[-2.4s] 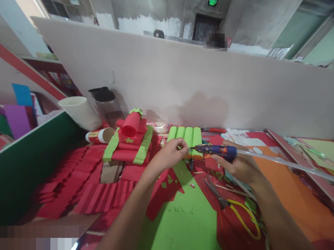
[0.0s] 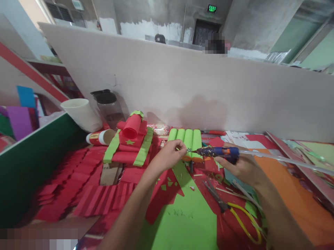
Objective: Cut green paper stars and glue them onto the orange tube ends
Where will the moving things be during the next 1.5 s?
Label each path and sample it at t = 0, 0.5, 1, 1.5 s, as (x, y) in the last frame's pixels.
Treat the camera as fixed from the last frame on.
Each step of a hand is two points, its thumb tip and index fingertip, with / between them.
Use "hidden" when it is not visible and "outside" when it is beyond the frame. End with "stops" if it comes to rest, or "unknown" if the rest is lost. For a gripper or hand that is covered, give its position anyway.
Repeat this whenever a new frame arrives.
blue hot glue gun: (219, 152) (223, 154) (243, 136) (239, 140)
right hand: (216, 157)/(218, 158) (222, 162)/(223, 166) (245, 158)/(239, 154) (236, 152)/(238, 153)

